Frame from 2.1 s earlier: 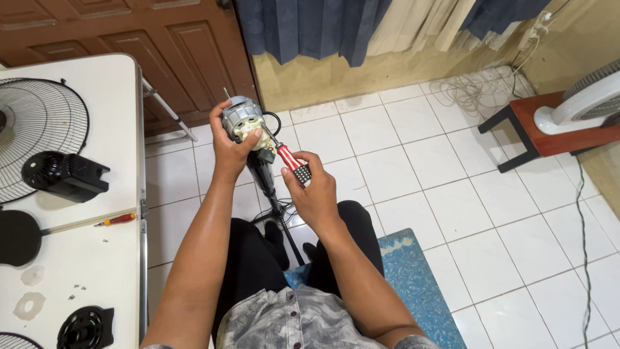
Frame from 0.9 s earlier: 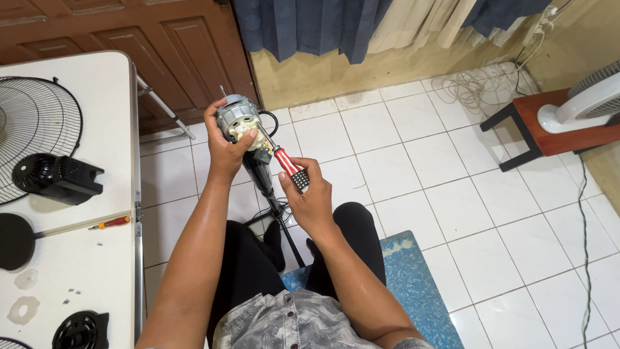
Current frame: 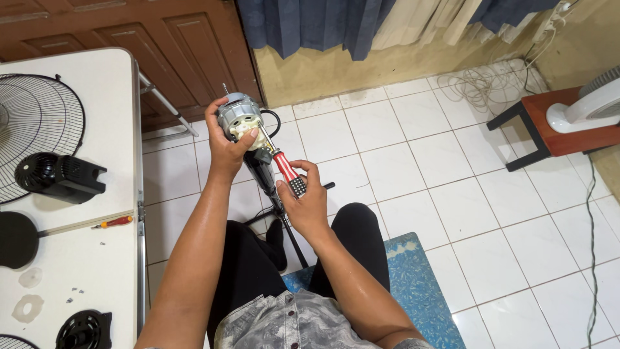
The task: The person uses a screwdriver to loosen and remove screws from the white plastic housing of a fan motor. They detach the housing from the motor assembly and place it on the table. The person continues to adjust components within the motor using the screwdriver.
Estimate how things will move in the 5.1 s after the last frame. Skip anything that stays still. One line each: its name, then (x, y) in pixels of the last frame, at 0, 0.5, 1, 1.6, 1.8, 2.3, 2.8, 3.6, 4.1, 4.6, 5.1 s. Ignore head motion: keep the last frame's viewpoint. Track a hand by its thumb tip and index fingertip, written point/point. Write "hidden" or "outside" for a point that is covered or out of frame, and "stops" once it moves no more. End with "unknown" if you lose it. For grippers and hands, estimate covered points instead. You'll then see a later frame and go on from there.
screwdriver with stars-and-stripes handle: (284, 166) (283, 165) (282, 161) (286, 153) (284, 150) (283, 154) (285, 149) (281, 149) (283, 150) (286, 149) (293, 148)
right hand: (279, 182)/(292, 166) (278, 182)/(291, 165) (285, 174)/(289, 165) (286, 164)/(294, 156) (286, 161)/(293, 154) (279, 166)/(295, 160) (283, 161)/(297, 151) (283, 163)/(298, 158) (281, 164)/(300, 151) (292, 159)/(304, 148) (295, 160)/(309, 144)

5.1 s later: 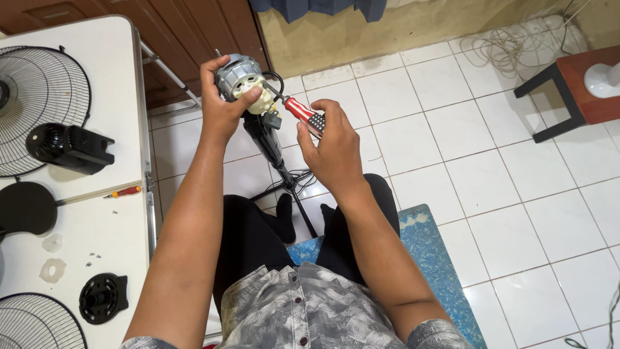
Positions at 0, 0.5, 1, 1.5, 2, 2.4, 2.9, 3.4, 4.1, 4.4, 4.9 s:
screwdriver with stars-and-stripes handle: (297, 109) (296, 115) (291, 114) (288, 116) (287, 114) (292, 131) (294, 124) (300, 127) (290, 116) (294, 118) (298, 112)
left hand: (259, 90)/(228, 60) (255, 95)/(229, 58) (252, 95)/(228, 58) (254, 91)/(227, 55) (256, 89)/(228, 51) (261, 103)/(234, 56) (261, 101)/(250, 58) (264, 109)/(249, 65) (265, 95)/(246, 58) stops
right hand: (300, 122)/(315, 105) (292, 125)/(307, 115) (285, 130)/(305, 114) (289, 140)/(292, 121) (289, 127)/(298, 107) (292, 145)/(297, 125) (299, 135)/(303, 122) (309, 136)/(310, 123) (289, 139)/(296, 120) (290, 136)/(305, 118) (301, 129)/(309, 114)

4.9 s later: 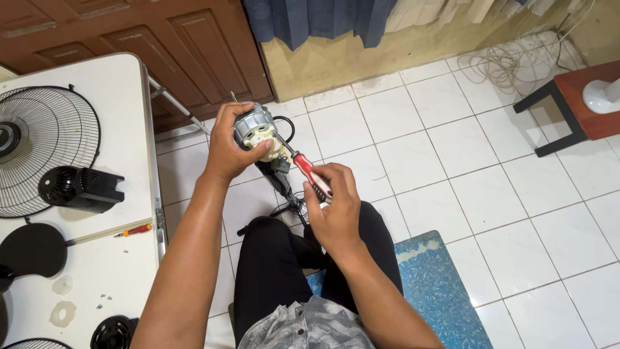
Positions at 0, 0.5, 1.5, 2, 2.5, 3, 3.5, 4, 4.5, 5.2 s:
screwdriver with stars-and-stripes handle: (304, 166) (297, 172) (288, 181) (294, 179) (297, 175) (297, 179) (298, 177) (297, 176) stops
left hand: (270, 142)/(251, 109) (267, 145)/(249, 108) (255, 151)/(246, 113) (262, 148)/(247, 111) (264, 149)/(246, 112) (267, 150)/(247, 114) (265, 151)/(244, 115) (263, 150)/(233, 112) (261, 150)/(219, 122) (275, 152)/(288, 158)
right hand: (307, 181)/(315, 167) (296, 192)/(304, 170) (288, 205)/(297, 182) (297, 193)/(303, 188) (309, 180)/(306, 180) (291, 185)/(307, 172) (292, 186)/(307, 179) (290, 184)/(306, 166) (299, 181)/(298, 166) (301, 189)/(312, 176)

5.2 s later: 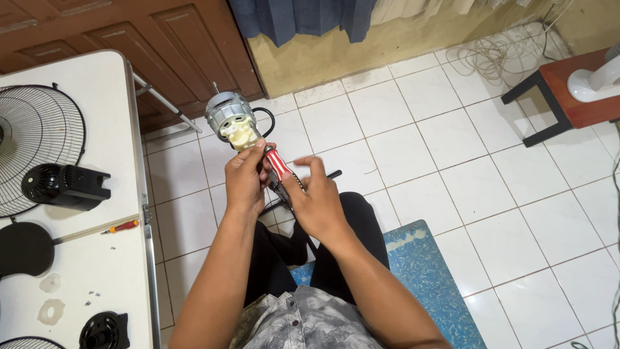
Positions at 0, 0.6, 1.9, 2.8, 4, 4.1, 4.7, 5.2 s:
screwdriver with stars-and-stripes handle: (278, 164) (281, 161) (277, 162) (286, 166) (301, 178) (302, 185) (260, 226) (198, 270)
small metal screw: hidden hidden hidden hidden hidden hidden (193, 212) (130, 278)
left hand: (260, 141)/(274, 147) (261, 139)/(275, 141) (258, 138)/(271, 137) (265, 142)/(280, 138) (261, 154)/(280, 137) (260, 163)/(275, 140) (200, 223)/(200, 195) (122, 283)/(133, 266)
right hand: (286, 176)/(298, 164) (287, 183)/(292, 169) (279, 193)/(294, 166) (284, 185)/(297, 158) (307, 189)/(309, 175) (311, 194)/(309, 182) (271, 229)/(262, 220) (212, 269)/(201, 262)

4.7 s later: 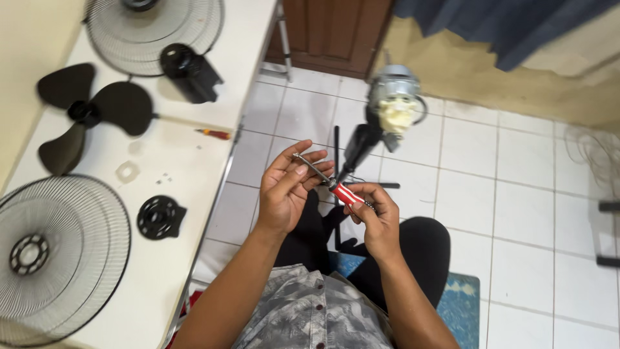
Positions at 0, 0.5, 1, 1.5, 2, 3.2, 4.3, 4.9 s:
screwdriver with stars-and-stripes handle: (345, 194) (266, 210) (250, 209) (257, 199) (241, 185) (259, 160) (398, 161) (398, 148)
fan motor with white housing on black stand: (395, 95) (395, 95) (395, 95) (395, 95) (395, 95) (395, 95) (365, 85) (374, 71)
small metal screw: (295, 155) (210, 191) (199, 180) (190, 172) (183, 165) (177, 154) stops
left hand: (302, 168)/(309, 142) (200, 193)/(213, 182) (188, 202)/(190, 194) (189, 166)/(185, 168) (189, 166)/(181, 163) (206, 157)/(197, 150) (368, 101)/(367, 61) (373, 75)/(370, 50)
right hand: (355, 202)/(348, 189) (279, 215)/(271, 204) (261, 213)/(254, 205) (268, 202)/(262, 195) (252, 189)/(246, 179) (268, 165)/(265, 158) (394, 178)/(403, 160) (394, 163)/(401, 146)

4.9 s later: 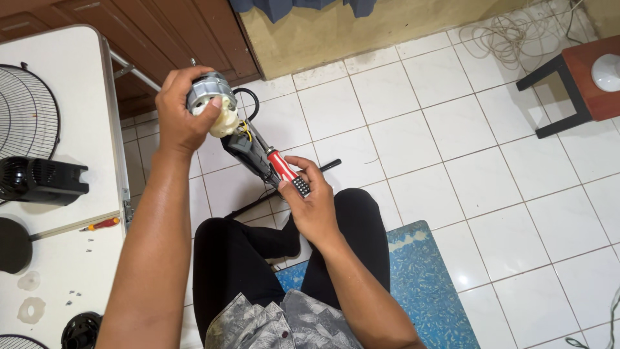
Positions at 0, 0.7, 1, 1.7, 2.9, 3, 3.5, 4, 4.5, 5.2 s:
screwdriver with stars-and-stripes handle: (280, 165) (273, 155) (264, 162) (273, 163) (285, 179) (285, 178) (288, 179) (288, 190) (289, 185) (288, 185)
fan motor with white housing on black stand: (212, 99) (211, 97) (210, 99) (210, 101) (202, 110) stops
left hand: (220, 100)/(209, 73) (210, 101)/(209, 71) (202, 105)/(207, 73) (209, 106)/(207, 74) (219, 120)/(171, 78) (202, 125)/(163, 92) (232, 151)/(232, 142) (235, 154)/(238, 147) (240, 152)/(241, 147) (238, 150)/(243, 141)
right hand: (281, 183)/(284, 160) (271, 172)/(277, 148) (263, 178)/(269, 157) (271, 180)/(278, 157) (282, 191)/(288, 175) (284, 191)/(289, 175) (285, 191)/(288, 171) (287, 199)/(289, 181) (289, 196)/(287, 176) (287, 196)/(288, 176)

